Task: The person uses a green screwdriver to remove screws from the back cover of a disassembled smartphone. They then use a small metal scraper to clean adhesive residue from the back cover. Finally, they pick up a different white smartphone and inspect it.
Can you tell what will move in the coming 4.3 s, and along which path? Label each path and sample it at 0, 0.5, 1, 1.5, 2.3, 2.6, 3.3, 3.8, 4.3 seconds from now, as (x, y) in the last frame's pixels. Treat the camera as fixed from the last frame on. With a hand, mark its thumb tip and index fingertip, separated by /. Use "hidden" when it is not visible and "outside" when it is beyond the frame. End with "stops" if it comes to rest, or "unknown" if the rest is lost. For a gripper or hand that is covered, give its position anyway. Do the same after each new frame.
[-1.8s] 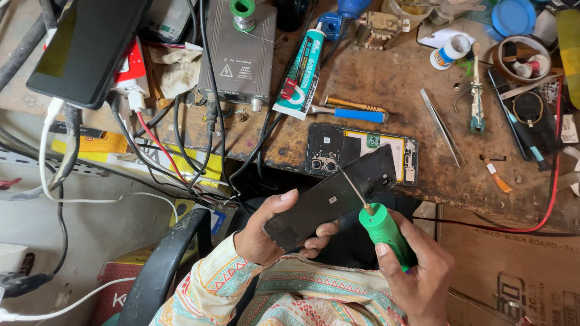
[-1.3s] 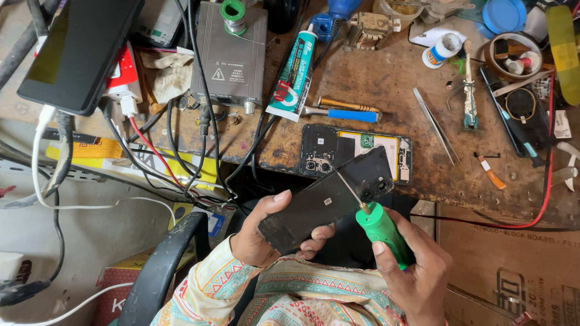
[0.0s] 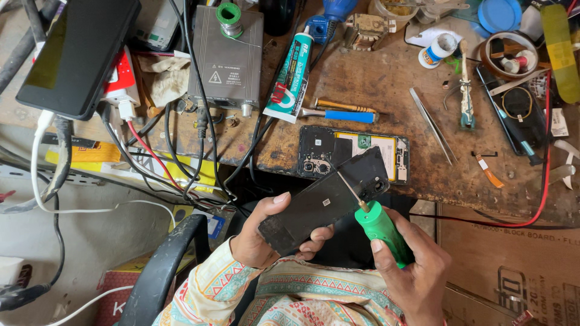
green electric screwdriver: (381, 230) (386, 227) (379, 230) (377, 228) (375, 227) (374, 226) (373, 227) (361, 235) (358, 237)
left hand: (282, 191)/(332, 213) (283, 193)/(333, 213) (284, 193)/(334, 216) (282, 193)/(332, 215) (281, 192)/(333, 217) (281, 193)/(333, 213) (282, 194)/(333, 214) (284, 194)/(332, 211) (289, 209)/(332, 214)
right hand: (376, 238)/(388, 208) (385, 237)/(395, 209) (375, 238)/(384, 210) (373, 238)/(382, 208) (372, 234)/(381, 206) (370, 235)/(381, 206) (369, 235)/(379, 207) (359, 245)/(366, 217) (356, 248)/(358, 218)

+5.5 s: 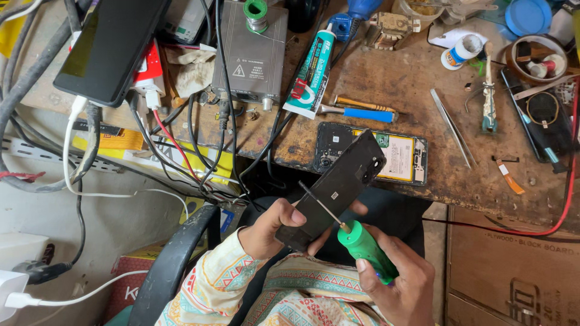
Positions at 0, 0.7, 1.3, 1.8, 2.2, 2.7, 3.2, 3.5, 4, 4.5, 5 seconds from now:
black phone back cover: (332, 191) (342, 197) (321, 211) (294, 235) (292, 236) (298, 225) (278, 207) (265, 195) (287, 207) (294, 213) (300, 207)
green electric screwdriver: (363, 248) (371, 244) (400, 245) (388, 248) (387, 245) (396, 249) (374, 261) (370, 267) (377, 258) (378, 256) (375, 250)
left hand: (300, 216)/(354, 209) (304, 215)/(343, 229) (285, 226)/(341, 164) (283, 208)/(357, 180) (288, 208)/(356, 192) (268, 194)/(338, 155) (238, 177)/(293, 126) (219, 158)/(266, 115) (246, 156)/(303, 128) (258, 167)/(315, 132) (255, 179)/(302, 130)
right hand: (361, 260)/(366, 230) (369, 253)/(377, 224) (404, 260)/(408, 228) (387, 262)/(396, 227) (384, 256)/(397, 224) (394, 260)/(400, 228) (375, 274)/(378, 238) (373, 282)/(373, 246) (376, 270)/(381, 235) (377, 266)/(384, 233) (371, 261)/(378, 231)

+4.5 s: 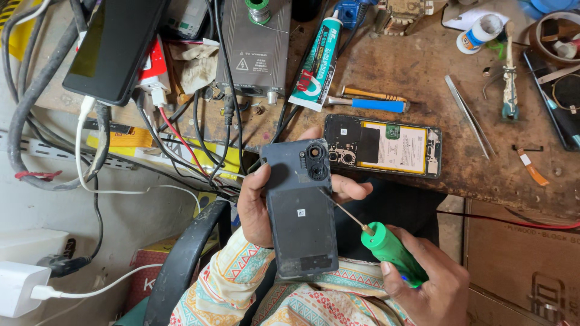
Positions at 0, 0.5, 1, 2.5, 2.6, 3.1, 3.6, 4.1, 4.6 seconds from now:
black phone back cover: (300, 208) (306, 203) (304, 203) (297, 189) (293, 189) (286, 210) (288, 222) (294, 219) (293, 219)
green electric screwdriver: (389, 251) (385, 245) (381, 245) (370, 242) (368, 240) (373, 246) stops
left hand: (263, 162)/(321, 126) (260, 174)/(307, 124) (255, 181)/(298, 125) (245, 171)/(305, 141) (240, 174)/(304, 148) (242, 189)/(312, 160) (245, 192)/(323, 169) (253, 200)/(322, 167) (250, 203)/(317, 163)
right hand: (387, 262)/(395, 228) (381, 256)/(389, 226) (377, 255)/(386, 225) (367, 250)/(374, 221) (367, 250)/(373, 220) (373, 259)/(375, 226) (373, 259)/(376, 228) (370, 255)/(377, 225) (368, 255)/(375, 226)

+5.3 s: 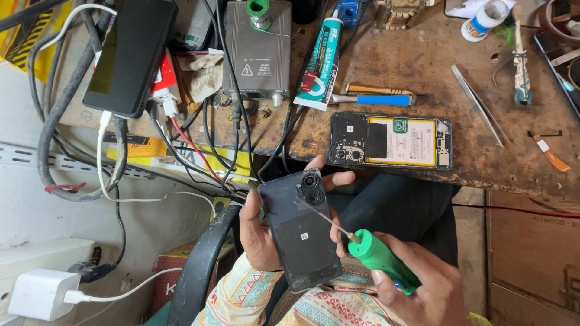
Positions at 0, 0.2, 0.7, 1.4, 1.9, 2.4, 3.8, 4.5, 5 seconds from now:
black phone back cover: (301, 230) (306, 232) (317, 243) (316, 243) (318, 242) (316, 238) (291, 225) (288, 226) (305, 225)
green electric screwdriver: (379, 257) (376, 258) (416, 248) (419, 246) (417, 245) (419, 244) (352, 267) (353, 267) (457, 227)
left hand: (246, 188)/(321, 155) (259, 183)/(327, 156) (288, 203)/(343, 173) (282, 219)/(339, 171) (278, 209)/(338, 173) (257, 188)/(334, 165) (274, 175)/(329, 170) (267, 173)/(328, 169) (282, 185)/(337, 162)
right hand: (381, 270)/(381, 236) (376, 273)/(379, 236) (419, 267)/(413, 234) (413, 264)/(412, 233) (408, 262)/(408, 234) (408, 259)/(411, 233) (334, 285)/(343, 253) (337, 285)/(344, 251) (470, 244)/(472, 214)

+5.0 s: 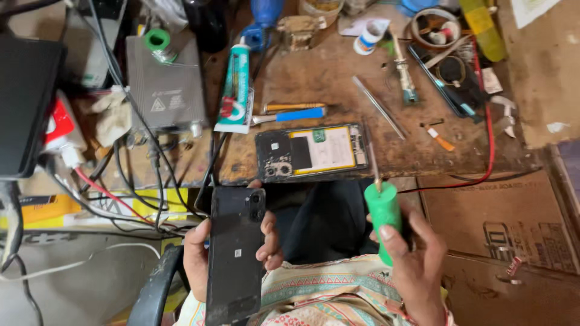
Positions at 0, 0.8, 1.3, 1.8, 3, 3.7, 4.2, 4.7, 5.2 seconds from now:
black phone back cover: (236, 254) (312, 235) (327, 234) (373, 259) (347, 254) (367, 256) (410, 219) (360, 158) (356, 159)
green electric screwdriver: (383, 214) (433, 138) stops
opened smartphone with exposed battery: (312, 151) (312, 151) (312, 151) (312, 151) (312, 151) (312, 151) (312, 151) (304, 107) (308, 119)
left hand: (203, 220)/(257, 183) (294, 215)/(288, 204) (297, 226)/(294, 222) (323, 264)/(318, 266) (319, 248)/(321, 245) (306, 260)/(299, 262) (308, 189)/(292, 186) (339, 153)/(319, 141) (326, 205)/(335, 182)
right hand: (385, 228)/(384, 201) (414, 178)/(436, 153) (320, 234)/(325, 227) (389, 216)/(388, 215) (361, 244)/(363, 224) (382, 247)/(392, 231) (428, 210)/(446, 187) (366, 145)/(383, 107) (425, 124)/(441, 114)

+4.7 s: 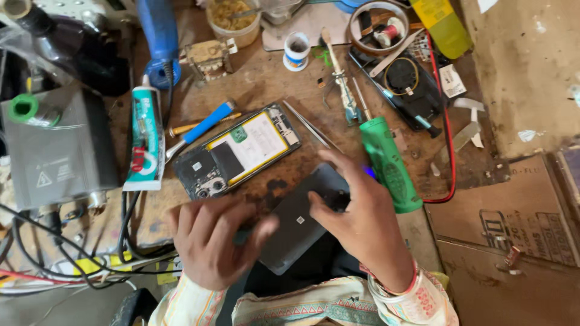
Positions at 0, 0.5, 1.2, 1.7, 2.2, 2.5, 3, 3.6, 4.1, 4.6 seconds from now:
black phone back cover: (304, 218) (308, 208) (312, 212) (317, 218) (317, 218) (317, 218) (317, 218) (305, 223) stops
small grey scraper strip: (458, 145) (458, 145) (458, 145) (459, 132) (466, 137) (464, 141) (316, 201) (303, 190) (299, 205) (304, 199)
opened smartphone with exposed battery: (237, 152) (245, 166) stops
left hand: (276, 217)/(249, 205) (277, 266)/(285, 238) (280, 261)/(292, 243) (282, 266)/(284, 249) (295, 276)/(298, 256) (296, 278)/(299, 257) (298, 277)/(301, 256) (277, 282)/(283, 253) stops
right hand: (311, 198)/(325, 151) (377, 174)/(395, 161) (470, 160)/(497, 145) (459, 141)/(471, 138) (464, 141)/(476, 115) (461, 146)/(479, 122) (316, 210)/(317, 191) (305, 194)/(306, 182) (302, 207)/(300, 196) (308, 202)/(307, 188)

